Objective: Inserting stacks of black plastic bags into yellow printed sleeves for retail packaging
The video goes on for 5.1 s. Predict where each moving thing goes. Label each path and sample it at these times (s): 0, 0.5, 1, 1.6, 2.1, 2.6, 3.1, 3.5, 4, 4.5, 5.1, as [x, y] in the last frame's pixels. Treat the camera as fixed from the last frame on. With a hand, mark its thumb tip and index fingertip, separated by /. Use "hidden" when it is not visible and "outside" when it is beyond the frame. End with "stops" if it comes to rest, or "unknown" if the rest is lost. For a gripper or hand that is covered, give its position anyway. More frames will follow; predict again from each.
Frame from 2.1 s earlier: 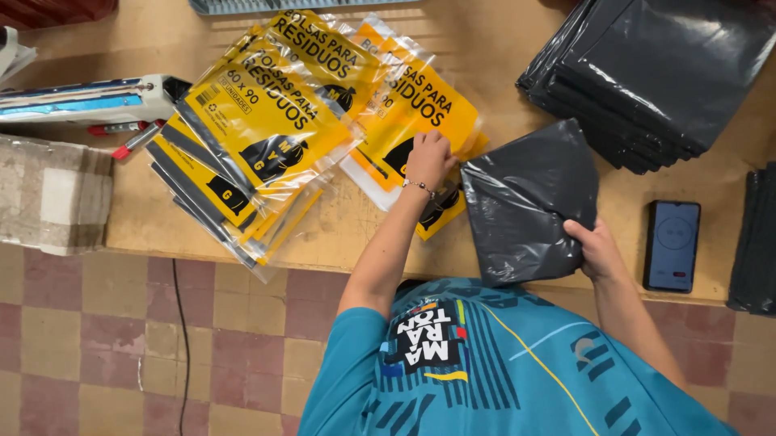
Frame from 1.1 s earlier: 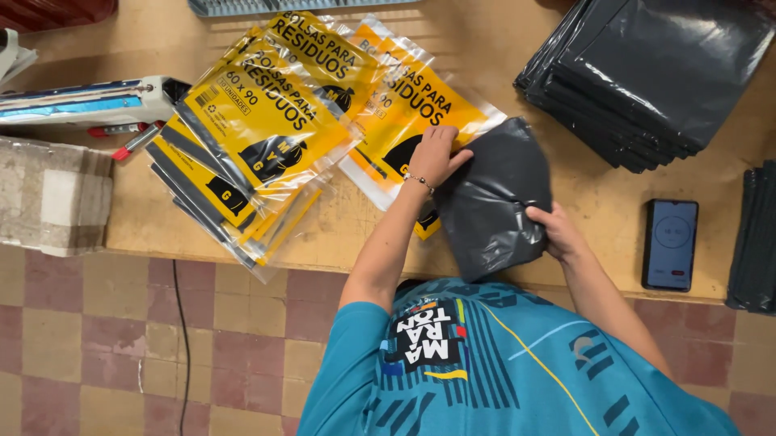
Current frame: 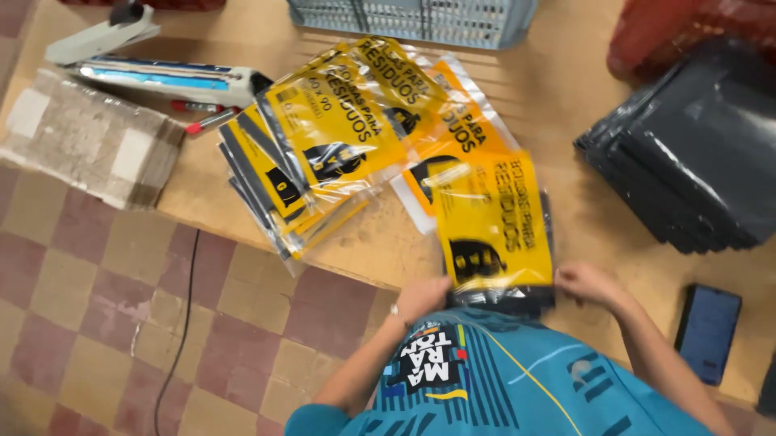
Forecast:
folded stack of black bags: [503, 294] [482, 273] hidden hidden hidden hidden hidden hidden hidden hidden hidden
yellow printed sleeve: [491, 224] [494, 194] [373, 126] [379, 128] [386, 119] [353, 127] [331, 132] [339, 141] [312, 176] [309, 180] [302, 185]
bundle of filled yellow packs: [321, 133] [321, 133] [321, 133] [321, 133] [321, 133] [328, 135] [313, 135] [323, 145] [305, 179] [298, 181] [293, 187]
left hand: [446, 291]/[450, 285] [430, 255]/[469, 273] [307, 149]/[293, 137] [322, 140]/[303, 128] [337, 116]/[323, 124] [300, 127]/[289, 137] [276, 142]/[255, 146] [297, 142]/[290, 148] [257, 186]/[247, 193] [263, 197]/[251, 199] [258, 195]/[252, 207]
right hand: [551, 278]/[560, 286] [494, 189]/[501, 209] [427, 132]/[425, 134] [382, 102]/[398, 102] [380, 76]/[410, 67] [344, 88]/[365, 74] [304, 94]/[350, 81] [314, 109]/[331, 103] [322, 90]/[352, 90] [288, 112]/[318, 116] [251, 153]/[278, 143]

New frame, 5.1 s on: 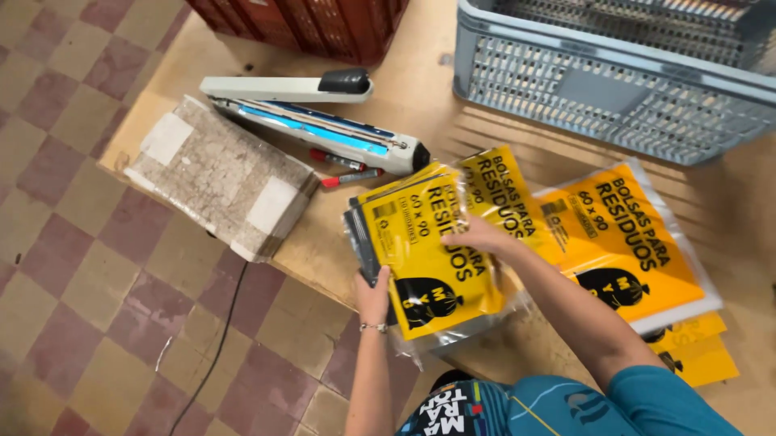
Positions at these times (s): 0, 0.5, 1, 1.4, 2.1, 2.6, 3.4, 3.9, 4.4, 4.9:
yellow printed sleeve: [430, 257] [411, 310] [682, 48] outside hidden hidden [710, 39] stops
bundle of filled yellow packs: [427, 260] [408, 311] [692, 47] outside hidden hidden [705, 47] stops
bundle of filled yellow packs: [497, 200] [497, 200] [497, 200] [497, 200] [461, 233] [430, 259] [449, 271] outside [604, 19] [604, 19]
left hand: [389, 263]/[371, 269] [381, 327]/[368, 316] [616, 39]/[609, 25] outside [407, 262]/[374, 264] [414, 270]/[394, 279] [438, 272]/[421, 251] outside outside [572, 350]/[574, 345]
right hand: [431, 241]/[443, 224] [448, 302]/[436, 269] outside outside [485, 234]/[496, 201] [452, 266]/[457, 226] [503, 263]/[496, 261] [640, 359]/[624, 349] [773, 432]/[775, 422] outside

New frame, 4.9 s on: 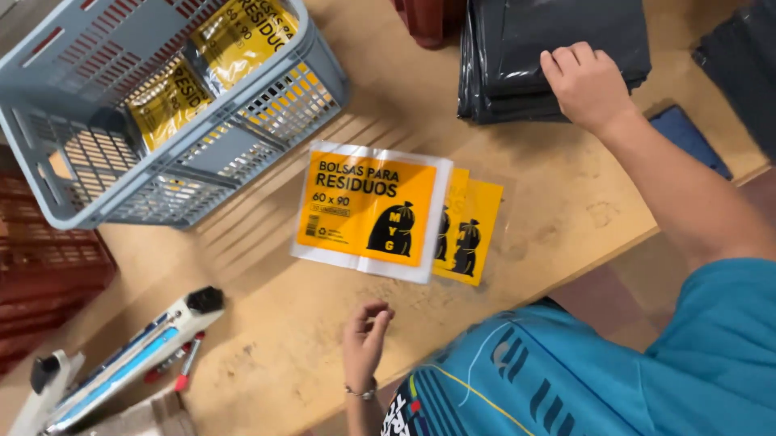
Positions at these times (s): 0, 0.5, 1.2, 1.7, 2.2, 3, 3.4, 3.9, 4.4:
folded stack of black bags: [558, 36] [567, 31] [540, 220] [537, 217] [520, 207] [488, 249] [492, 254] [496, 270] [477, 277]
yellow printed sleeve: [370, 208] [370, 208] [366, 208] [381, 194] [381, 204] [369, 201] [381, 196] [403, 218] [467, 236]
left hand: [385, 314]/[386, 308] [464, 279]/[462, 274] [418, 222]/[412, 224] [427, 223]/[428, 223] [433, 216]/[431, 220] [423, 219]/[416, 214] [441, 207]/[440, 207] [428, 300]/[422, 295] [531, 300]/[486, 284]
right hand: [560, 74]/[546, 57] [566, 63]/[558, 61] [547, 199]/[547, 159] [544, 192]/[556, 173] [538, 183]/[547, 187] [466, 213]/[454, 201] [461, 205]/[457, 189] [482, 207]/[492, 209] [511, 255]/[521, 264]

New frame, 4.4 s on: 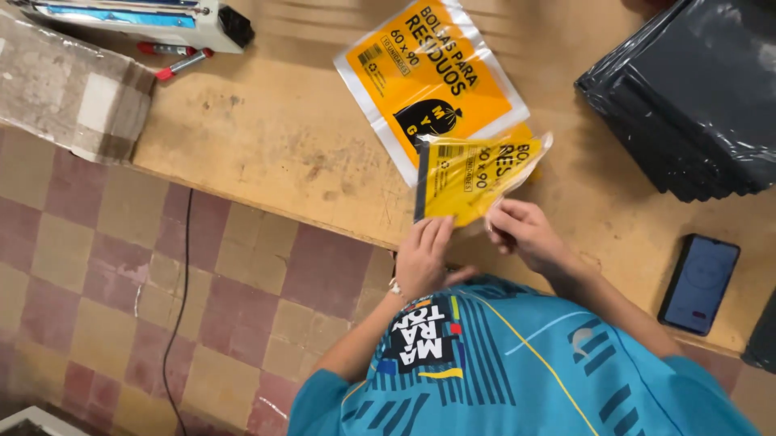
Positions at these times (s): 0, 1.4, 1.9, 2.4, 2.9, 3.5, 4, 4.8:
yellow printed sleeve: [475, 179] [292, 140] stops
folded stack of black bags: [697, 85] [597, 166] [534, 202] [543, 209] [533, 189] [482, 196] [488, 222] [366, 128]
yellow printed sleeve: [427, 85] [427, 85] [434, 70] [453, 69] [440, 77] [446, 79] [461, 139] [354, 116]
left hand: [469, 260]/[452, 216] [451, 150]/[446, 132] [456, 131]/[448, 128] [468, 131]/[462, 134] [466, 135]/[461, 135] [462, 139]/[460, 140] [426, 227]/[426, 226] [322, 140]/[326, 119]
right hand: [492, 214]/[492, 227] [553, 221]/[546, 212] [564, 205]/[599, 177] [580, 215]/[578, 206] [567, 202]/[573, 199] [506, 159]/[515, 149] [532, 186]/[538, 191] [657, 122]/[684, 92]

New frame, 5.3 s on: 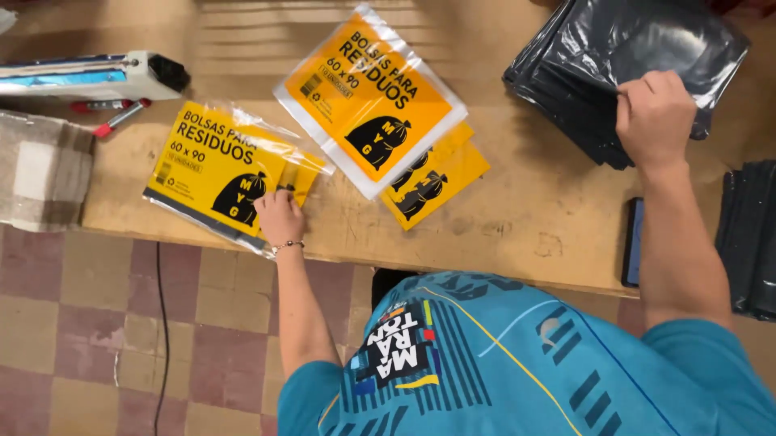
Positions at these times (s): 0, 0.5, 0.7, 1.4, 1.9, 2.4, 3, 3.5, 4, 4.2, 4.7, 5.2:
yellow printed sleeve: [221, 170] [220, 154] stops
folded stack of black bags: [649, 61] [501, 198] [490, 200] [486, 206] [490, 209] [495, 210] [499, 177] [468, 180] [426, 204] [425, 204] [445, 218] [358, 131]
yellow printed sleeve: [370, 99] [370, 99] [367, 92] [373, 90] [371, 90] [376, 90] [375, 98] [369, 96] [379, 98] [369, 102] [430, 187] [336, 118]
yellow printed sleeve: hidden hidden hidden hidden hidden hidden hidden hidden hidden hidden [459, 160] [437, 173]
left hand: [291, 198]/[290, 196] [408, 159]/[396, 143] [403, 141]/[397, 142] [414, 138]/[395, 133] [421, 144]/[398, 133] [395, 128]/[396, 129] [405, 139]/[403, 137] [405, 142]/[402, 139] [401, 153]/[401, 149] [362, 178]/[356, 160] [409, 276]/[401, 268] [276, 157]/[287, 137]
right hand: [627, 88]/[621, 94] [482, 234]/[486, 230] [513, 194]/[531, 158] [510, 202]/[531, 200] [511, 204]/[519, 195] [518, 207]/[519, 190] [527, 181]/[531, 171] [490, 187]/[497, 183] [447, 139]/[460, 132] [448, 132]/[451, 133] [492, 237]/[501, 246] [540, 127]/[547, 97]

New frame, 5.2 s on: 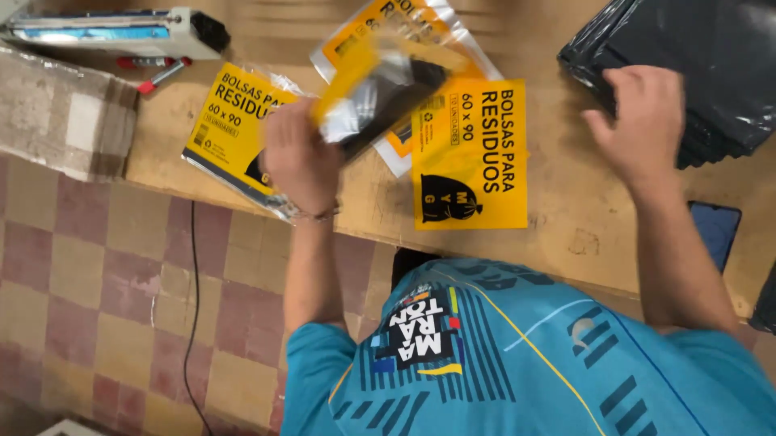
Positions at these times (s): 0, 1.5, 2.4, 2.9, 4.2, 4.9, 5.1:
yellow printed sleeve: [370, 87] [284, 127] stops
folded stack of black bags: [691, 61] [540, 191] [554, 183] [559, 180] [524, 181] [465, 205] [462, 197]
yellow printed sleeve: [470, 154] [453, 109] [435, 100] [429, 92] [431, 87] [421, 95] [423, 88]
left hand: [305, 125]/[317, 104] [465, 183]/[458, 165] [445, 140]/[437, 152] [474, 157]/[457, 149] [456, 138]/[461, 127] [456, 146]/[460, 143] [408, 161]/[406, 144]
right hand: [591, 113]/[604, 78] [574, 187]/[599, 150] [607, 196]/[602, 185] [609, 198]/[607, 187] [560, 194]/[564, 192] [496, 155]/[508, 146] [499, 113]/[505, 115]

